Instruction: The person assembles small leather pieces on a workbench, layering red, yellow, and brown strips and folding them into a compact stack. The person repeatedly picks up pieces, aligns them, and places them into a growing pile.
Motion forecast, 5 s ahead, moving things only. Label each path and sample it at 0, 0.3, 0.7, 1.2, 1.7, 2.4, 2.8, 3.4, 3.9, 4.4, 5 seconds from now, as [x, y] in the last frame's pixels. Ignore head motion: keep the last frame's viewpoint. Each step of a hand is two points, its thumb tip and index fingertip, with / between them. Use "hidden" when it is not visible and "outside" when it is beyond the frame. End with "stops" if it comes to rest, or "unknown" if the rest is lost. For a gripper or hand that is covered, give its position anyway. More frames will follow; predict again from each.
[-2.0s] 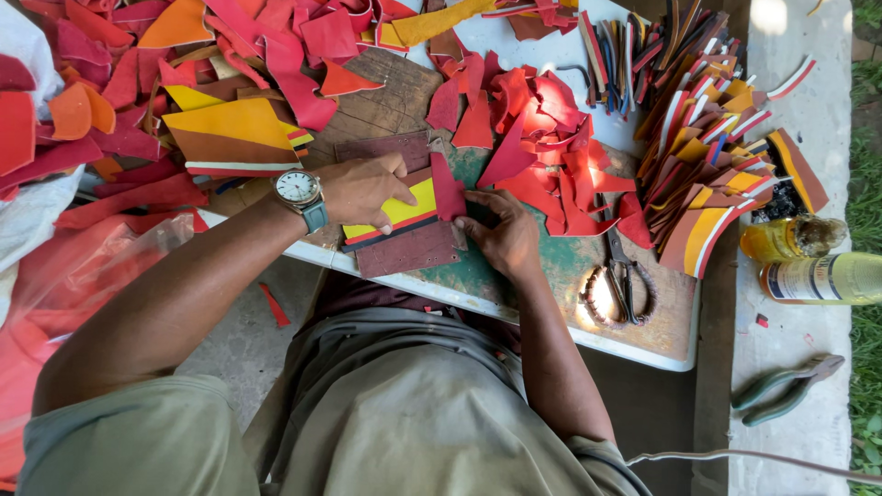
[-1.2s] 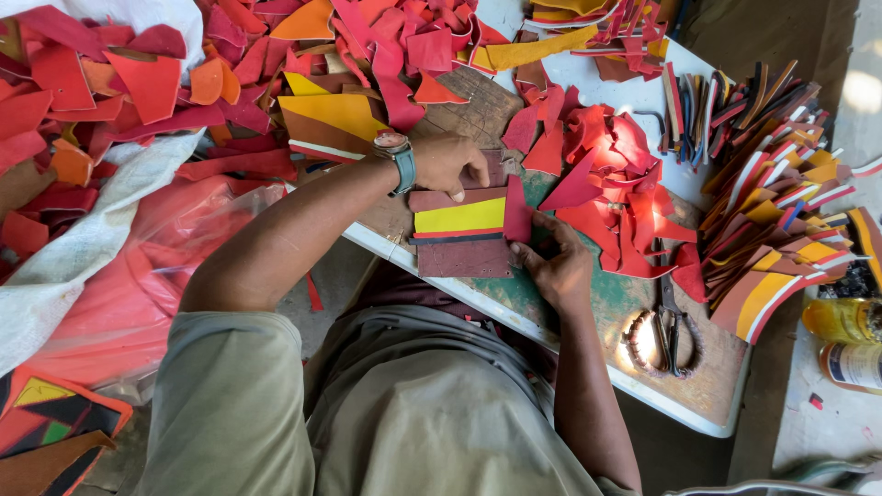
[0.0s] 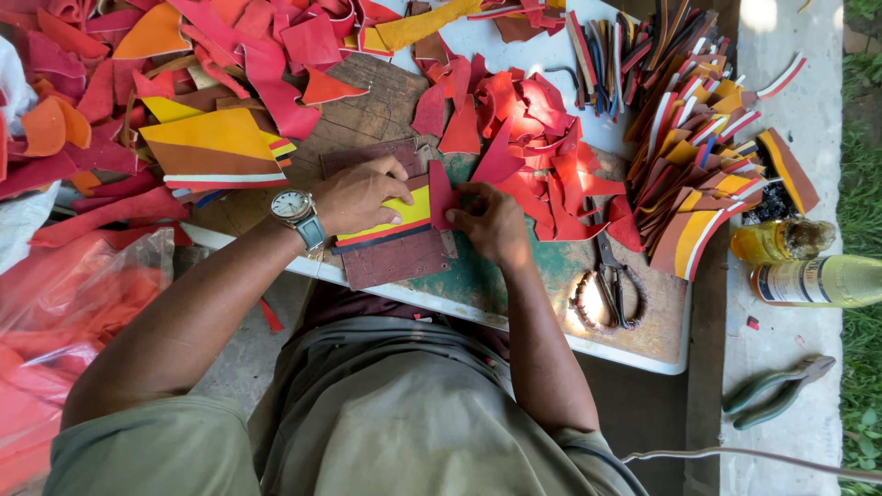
bright yellow leather panel with red and black stripes: [391, 215] [394, 215] [394, 214] [394, 210] [397, 216] [440, 196] outside outside outside stops
long mustard-yellow leather strip: [430, 19] [430, 19] [430, 19] [430, 19] [430, 19] [430, 19] [430, 19] [430, 19] [446, 30] [447, 61] [438, 47]
left hand: [396, 223]/[406, 204] [398, 222]/[408, 203] [398, 223]/[423, 194] [402, 220]/[421, 181] [431, 191]/[424, 179] [454, 174]/[452, 158] outside outside [423, 17]/[430, 12] [405, 61]/[414, 41] [417, 75]/[419, 48]
right hand: [450, 216]/[464, 188] [453, 218]/[463, 189] [447, 215]/[437, 179] [449, 231]/[467, 190] [453, 224]/[456, 196] [470, 191]/[470, 165] [486, 234]/[490, 208] [484, 232]/[485, 212] [538, 359]/[534, 376] [679, 252]/[737, 242] [705, 254]/[717, 246]

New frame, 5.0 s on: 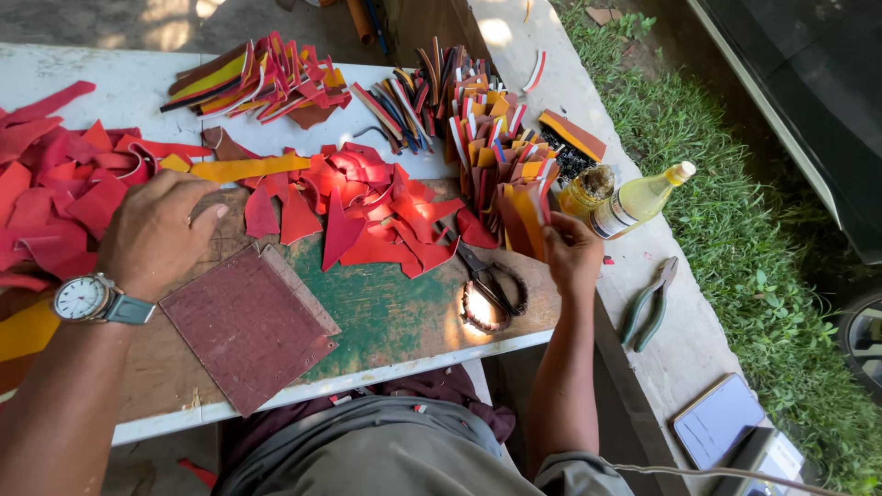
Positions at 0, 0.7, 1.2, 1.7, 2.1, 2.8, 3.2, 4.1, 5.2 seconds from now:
brown leather panel with yellow middle band and white-red edge: [525, 220] [293, 281] [264, 314] [270, 315] [267, 318] [262, 316] stops
crimson leather triangle: [339, 231] [339, 231] [339, 231] [339, 231] [339, 231] [327, 235] [290, 299] [283, 285] [327, 252]
left hand: [224, 207]/[214, 186] [244, 288]/[245, 289] [210, 331]/[199, 345] [214, 331]/[193, 344] [237, 322]/[244, 300] [281, 335]/[267, 289] [282, 332]/[264, 296] [282, 334]/[267, 285] [283, 334]/[275, 295]
right hand: [544, 226]/[550, 215] [316, 275]/[314, 262] [278, 294]/[289, 277] [289, 297]/[292, 264] [325, 342]/[288, 326] [349, 228]/[359, 210] [318, 278]/[326, 268] [308, 263]/[320, 254] [357, 227]/[359, 212]

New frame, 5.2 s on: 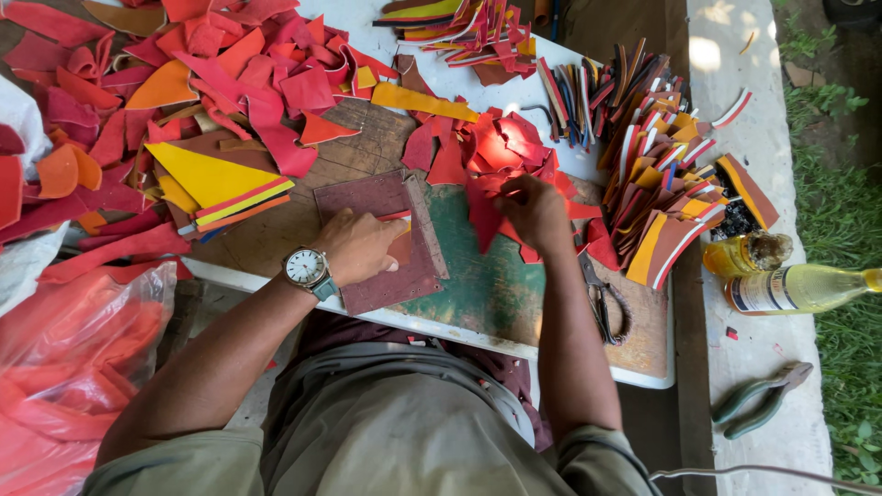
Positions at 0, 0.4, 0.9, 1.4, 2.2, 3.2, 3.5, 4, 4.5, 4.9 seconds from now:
red wedge-shaped leather scrap: [446, 161] [437, 162] [427, 162] [437, 130] [443, 222] [428, 233] stops
left hand: [393, 268]/[400, 230] [377, 270]/[405, 222] [373, 271]/[407, 226] [376, 267]/[410, 222] [383, 265]/[402, 227] [384, 264]/[409, 222] [381, 264]/[408, 224] [373, 263]/[403, 217] [389, 234]/[381, 224] [391, 228]/[383, 223]
right hand: [497, 202]/[504, 189] [449, 179]/[419, 163] [444, 180]/[422, 168] [458, 156]/[452, 145] [457, 237]/[464, 220] [428, 265]/[446, 238] [440, 272]/[453, 229] [429, 235]/[431, 211] [434, 238]/[440, 214] [357, 317]/[343, 278]

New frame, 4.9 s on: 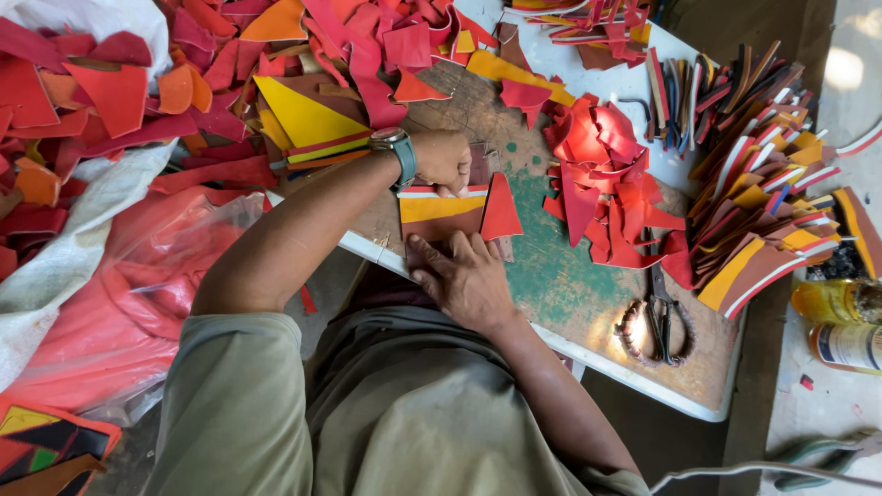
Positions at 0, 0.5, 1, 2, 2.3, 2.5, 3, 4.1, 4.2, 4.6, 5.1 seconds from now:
brown leather panel with yellow middle band and white-red edge: [442, 212] [443, 215] [439, 216] [438, 218] [437, 215] [436, 219] [435, 218] [437, 225] [435, 224] stops
red wedge-shaped leather scrap: [499, 209] [499, 209] [492, 216] [489, 224] [488, 221] [489, 223] stops
left hand: [462, 196]/[455, 189] [465, 179]/[463, 174] [473, 244]/[480, 213] [462, 246]/[477, 212] [474, 242]/[481, 213] [475, 245]/[479, 219] [473, 245]/[480, 216] [480, 245]/[480, 224] [477, 246]/[478, 223] [470, 250]/[477, 232] [475, 245]/[473, 232]
right hand: [417, 279]/[411, 237] [416, 276]/[411, 237] [495, 236]/[514, 222] [504, 233]/[507, 223] [510, 237]/[515, 220] [543, 256]/[545, 248] [498, 258]/[499, 208] [524, 281]/[510, 228] [509, 274]/[502, 220] [502, 256]/[495, 201] [505, 306]/[482, 251]

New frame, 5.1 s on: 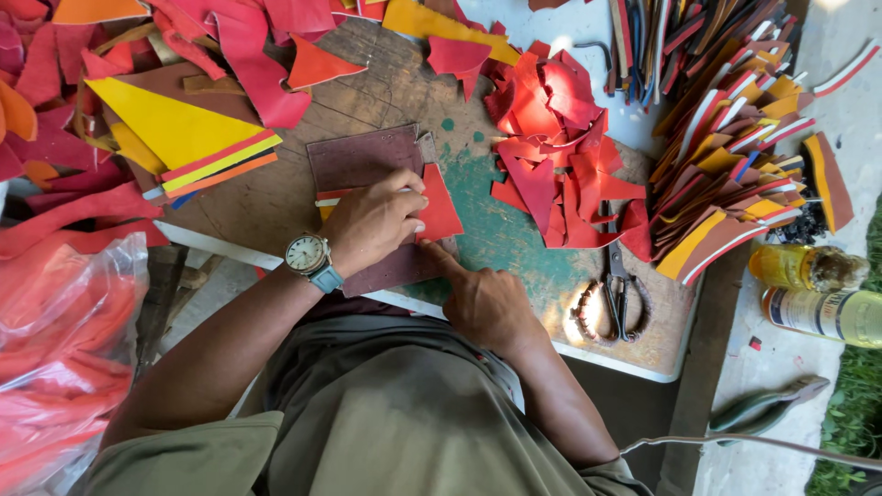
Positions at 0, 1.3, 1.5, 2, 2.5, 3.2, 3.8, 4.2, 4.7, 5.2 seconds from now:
brown leather panel with yellow middle band and white-red edge: [368, 215] [373, 212] [370, 213] [375, 210] [372, 210] [368, 218] [366, 218] [367, 217] [374, 203] [403, 203]
red wedge-shaped leather scrap: [438, 205] [437, 212] [436, 213] [441, 204] [441, 201] [438, 210] [437, 210] [438, 208] [445, 199] [455, 184]
left hand: [421, 229]/[419, 213] [418, 230]/[429, 208] [418, 227]/[427, 209] [425, 229]/[429, 201] [426, 229]/[429, 205] [421, 230]/[424, 209] [420, 228]/[423, 207] [421, 226]/[422, 204] [417, 216]/[434, 191] [431, 166]/[422, 153]
right hand: [458, 299]/[429, 236] [452, 218]/[451, 185] [449, 238]/[456, 206] [451, 239]/[454, 212] [449, 239]/[453, 214] [439, 284]/[422, 251] [454, 277]/[442, 249] [458, 289]/[438, 253] [462, 238]/[473, 204] [473, 203]/[479, 178]

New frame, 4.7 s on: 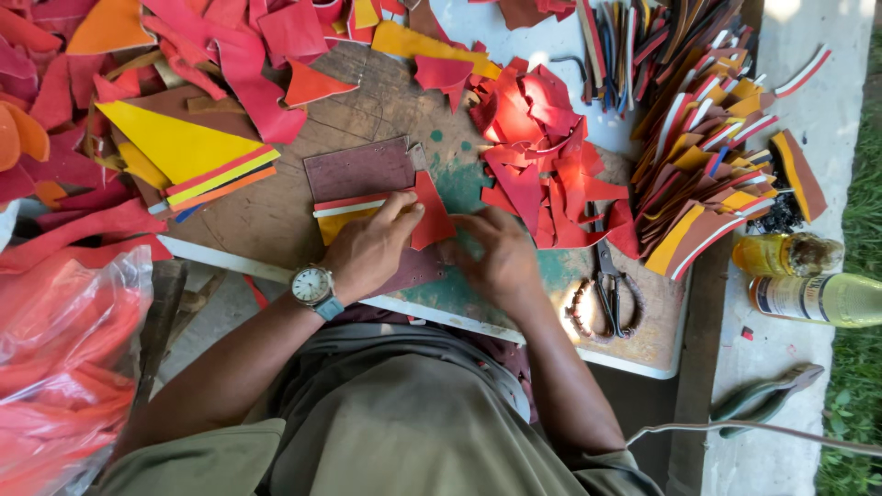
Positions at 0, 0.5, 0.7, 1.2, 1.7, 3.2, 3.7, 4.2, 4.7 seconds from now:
brown leather panel with yellow middle band and white-red edge: [364, 222] [390, 219] [426, 212] [434, 198] outside outside stops
yellow and brown leather panel with white-red edge: [686, 240] [686, 240] [686, 240] [686, 240] [686, 240] [685, 245] [686, 249] [402, 193] [382, 184]
left hand: [405, 231]/[419, 207] [415, 184]/[406, 173] [433, 173]/[424, 161] [442, 164]/[427, 139] outside [399, 38]/outside [390, 133]/[389, 82] [356, 188]/[355, 176] [324, 177]/[309, 179]
right hand: [448, 248]/[456, 216] [456, 214]/[459, 190] [475, 205]/[471, 184] [469, 202]/[477, 179] [483, 238]/[489, 222] [665, 255]/[702, 262] [707, 285]/[760, 290] [423, 197]/[425, 166] [405, 145]/[422, 124]

